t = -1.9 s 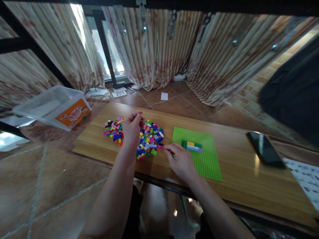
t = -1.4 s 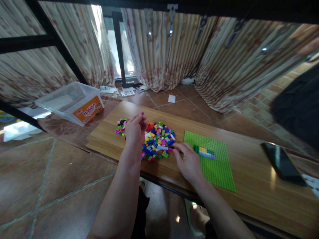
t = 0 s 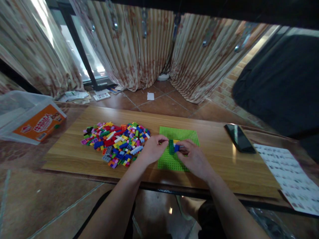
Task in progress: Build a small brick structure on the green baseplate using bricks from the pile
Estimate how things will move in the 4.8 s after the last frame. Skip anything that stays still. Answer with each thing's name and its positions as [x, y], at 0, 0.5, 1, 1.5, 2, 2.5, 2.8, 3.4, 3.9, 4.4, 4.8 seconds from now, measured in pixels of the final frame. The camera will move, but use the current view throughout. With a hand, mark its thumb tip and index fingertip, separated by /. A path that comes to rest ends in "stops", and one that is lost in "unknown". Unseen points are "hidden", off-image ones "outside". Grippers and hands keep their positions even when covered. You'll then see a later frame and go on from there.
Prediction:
blue brick: [176, 148] [176, 151] [175, 151] [174, 151] [174, 151] [189, 159] [188, 158] [176, 147] [175, 148] stops
right hand: [177, 152]/[174, 147] [178, 153]/[173, 149] [177, 153]/[173, 152] [176, 151]/[172, 152] [176, 151]/[172, 151] [192, 140]/[188, 140] [186, 160]/[186, 157] [177, 149]/[173, 147] [178, 148]/[173, 147] [177, 153]/[174, 147] [177, 154]/[173, 149]

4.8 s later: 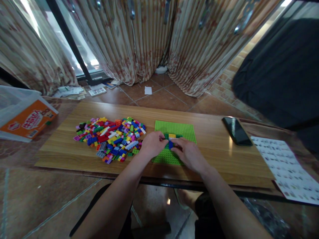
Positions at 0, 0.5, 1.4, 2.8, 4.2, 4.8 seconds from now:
left hand: [166, 141]/[165, 141] [168, 143]/[164, 140] [168, 139]/[164, 138] [127, 114]/[128, 117] [133, 113]/[132, 116] [150, 121]/[160, 118]
right hand: [173, 149]/[169, 144] [171, 148]/[168, 144] [181, 136]/[178, 132] [189, 124]/[186, 124] [154, 144]/[151, 139] [201, 123]/[186, 118]

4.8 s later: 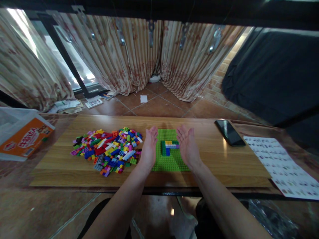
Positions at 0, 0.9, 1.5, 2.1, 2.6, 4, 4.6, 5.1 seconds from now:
left hand: [145, 130]/[156, 126] [167, 147]/[170, 142] [160, 143]/[164, 138] [159, 142]/[162, 137] [159, 143]/[163, 139] [144, 132]/[147, 129] [129, 128]/[131, 126] [120, 128]/[121, 127]
right hand: [194, 129]/[180, 124] [181, 146]/[177, 140] [178, 147]/[173, 141] [178, 147]/[174, 142] [178, 147]/[174, 142] [179, 140]/[173, 138] [140, 170]/[135, 171] [141, 156]/[137, 154]

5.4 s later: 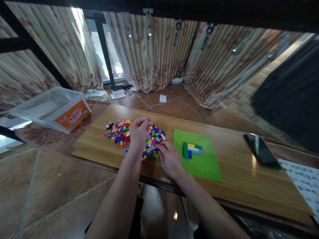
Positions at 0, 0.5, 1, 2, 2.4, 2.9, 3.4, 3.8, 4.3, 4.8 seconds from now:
blue brick: hidden hidden hidden [204, 142] [209, 149] [202, 156] stops
left hand: [149, 121]/[150, 120] [144, 120]/[145, 119] [156, 132]/[156, 127] [201, 143]/[199, 146] [195, 141]/[195, 143] [189, 141]/[190, 142] [188, 142]/[190, 143] [188, 144]/[191, 145] [188, 145]/[190, 146] [182, 139]/[184, 139]
right hand: [159, 151]/[153, 147] [161, 149]/[156, 148] [166, 150]/[160, 149] [198, 145]/[196, 139] [207, 150]/[204, 147] [202, 155]/[197, 152] [202, 155]/[198, 152] [201, 155]/[198, 154] [201, 153]/[200, 153] [207, 148]/[207, 153]

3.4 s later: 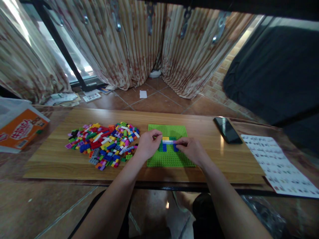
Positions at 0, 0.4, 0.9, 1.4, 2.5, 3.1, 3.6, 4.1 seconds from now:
left hand: [161, 136]/[163, 137] [162, 139]/[164, 139] [161, 140]/[164, 140] [155, 135]/[157, 135] [177, 150]/[177, 151] [176, 149]/[175, 152] [175, 151]/[177, 151] [167, 140]/[170, 140]
right hand: [177, 146]/[173, 144] [176, 146]/[173, 146] [175, 145]/[175, 145] [180, 139]/[181, 144] [176, 143]/[177, 146] [177, 144]/[175, 147] [176, 144]/[177, 148] [183, 136]/[181, 141]

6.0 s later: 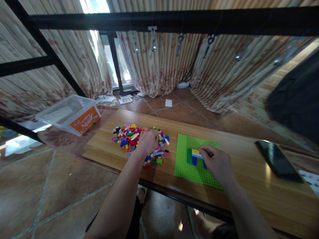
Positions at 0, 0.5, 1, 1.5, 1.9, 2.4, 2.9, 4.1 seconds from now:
small lime green brick: hidden [190, 148] [198, 151] [169, 145] hidden hidden hidden hidden
left hand: [155, 139]/[161, 134] [193, 150]/[194, 151] [195, 153]/[199, 152] [165, 146]/[171, 146] [156, 133]/[162, 130] [112, 122]/[111, 119] [105, 123]/[102, 121] [103, 124]/[101, 122]
right hand: [202, 150]/[199, 151] [210, 148]/[206, 150] [210, 153]/[205, 154] [202, 153]/[199, 154] [189, 155]/[186, 156] [165, 157]/[161, 157] [147, 149]/[143, 149] [143, 137]/[140, 138]

